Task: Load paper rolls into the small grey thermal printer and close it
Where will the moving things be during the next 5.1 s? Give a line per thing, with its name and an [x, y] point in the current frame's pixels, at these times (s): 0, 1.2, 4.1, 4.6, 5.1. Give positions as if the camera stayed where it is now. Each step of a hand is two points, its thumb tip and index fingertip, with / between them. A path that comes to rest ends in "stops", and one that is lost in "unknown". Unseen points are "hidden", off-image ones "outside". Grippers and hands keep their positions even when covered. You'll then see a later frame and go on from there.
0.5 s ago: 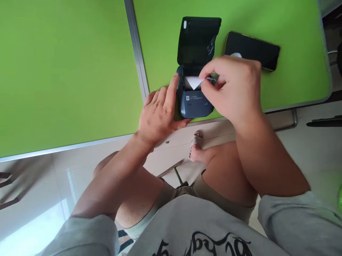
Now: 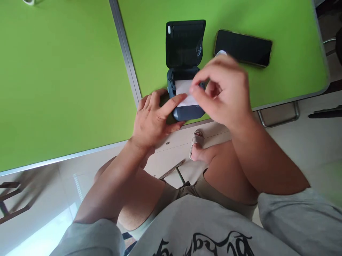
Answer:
small grey thermal printer: [186, 92] [186, 92] [183, 98] [183, 100] [184, 93]
white paper roll with narrow core: [185, 91] [189, 100] stops
left hand: [185, 122]/[182, 94] [183, 122]/[180, 97] [179, 124]/[179, 93] [182, 127]/[177, 96] [185, 126]/[174, 93]
right hand: [192, 87]/[193, 88] [206, 66]/[222, 85] unknown

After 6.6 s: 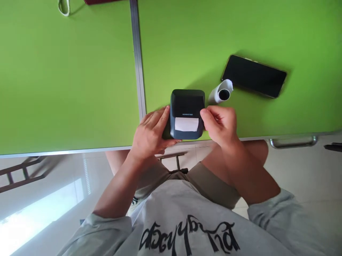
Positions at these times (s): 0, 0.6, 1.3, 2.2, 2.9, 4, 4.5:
white paper roll with narrow core: [186, 124] [186, 124] [186, 124] [263, 103] [258, 103] [255, 94] [255, 94]
right hand: [199, 108]/[209, 127] [195, 109]/[208, 123] [196, 96]/[204, 99] [264, 114]/[267, 99] [238, 107]/[249, 100] [212, 103]/[216, 85] [210, 105]/[210, 90]

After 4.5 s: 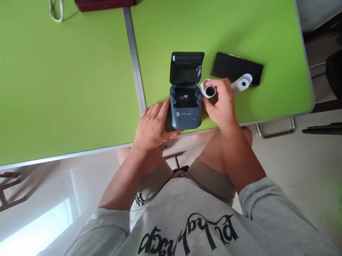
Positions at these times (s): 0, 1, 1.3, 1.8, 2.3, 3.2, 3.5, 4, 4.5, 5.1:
white paper roll with wide black core: [208, 90] [205, 89] [210, 86] [188, 92] [185, 95] [185, 95] [185, 95] [185, 104] [187, 107] [187, 114]
left hand: [181, 131]/[169, 99] [184, 131]/[167, 98] [184, 131]/[167, 99] [185, 130]/[169, 99] [184, 130]/[169, 99] [186, 131]/[170, 99] [186, 131]/[171, 99] [183, 131]/[182, 109] [182, 132]/[180, 113] [185, 131]/[176, 100]
right hand: [204, 98]/[203, 85] [201, 97]/[199, 82] [206, 94]/[212, 74] [187, 95]/[185, 89] [186, 93]/[187, 96] [183, 97]/[180, 93] [181, 95]/[180, 93] [188, 111]/[186, 116] unknown

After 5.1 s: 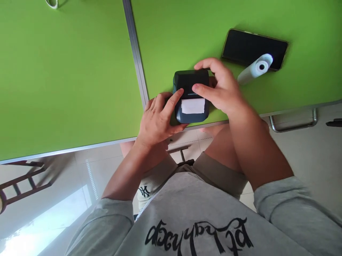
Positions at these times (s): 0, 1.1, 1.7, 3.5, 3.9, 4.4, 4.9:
white paper roll with narrow core: [255, 70] [255, 70] [255, 70] [255, 70] [255, 70] [255, 70] [251, 64]
white paper roll with wide black core: [193, 106] [193, 106] [193, 106] hidden [219, 92] [217, 81] [222, 79]
left hand: [191, 124]/[181, 89] [191, 122]/[176, 88] [190, 124]/[173, 89] [191, 124]/[173, 88] [191, 127]/[171, 88] [191, 126]/[173, 88] [191, 124]/[174, 88]
right hand: [188, 87]/[192, 70] [197, 78]/[198, 66] [196, 94]/[201, 67] unknown

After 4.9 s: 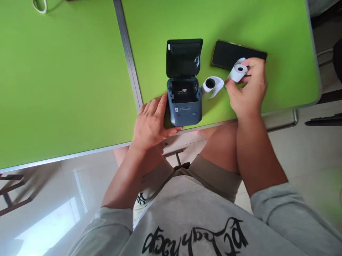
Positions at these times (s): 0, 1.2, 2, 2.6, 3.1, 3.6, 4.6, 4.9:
white paper roll with narrow core: [237, 73] [237, 83] [187, 88] [184, 100] [186, 103] [188, 110] stops
left hand: [186, 128]/[168, 93] [186, 129]/[169, 94] [187, 130]/[169, 95] [186, 129]/[177, 96] [183, 129]/[182, 106] [184, 129]/[182, 104] [186, 128]/[170, 94] [185, 126]/[172, 94]
right hand: [226, 85]/[237, 70] [226, 87]/[238, 70] [187, 93]/[184, 89] [188, 103]/[186, 111] [197, 66]/[198, 23] [203, 88]/[207, 115] unknown

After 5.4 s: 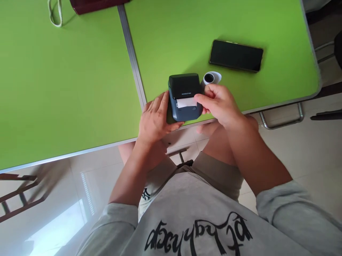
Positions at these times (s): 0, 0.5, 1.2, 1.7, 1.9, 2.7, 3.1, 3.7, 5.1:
white paper roll with narrow core: [186, 102] [186, 94] [239, 50] [241, 77] [237, 74] [221, 71] stops
white paper roll with wide black core: [211, 79] [211, 79] [211, 79] [211, 79] [211, 79] [210, 85] [209, 89] [214, 91] [182, 88]
right hand: [192, 97]/[211, 101] [188, 76]/[193, 77] [179, 78]/[186, 68] [224, 84]/[234, 78] [227, 85]/[236, 67] [207, 90]/[209, 77] [202, 97]/[204, 78] [203, 97]/[205, 87] [184, 88]/[186, 90]

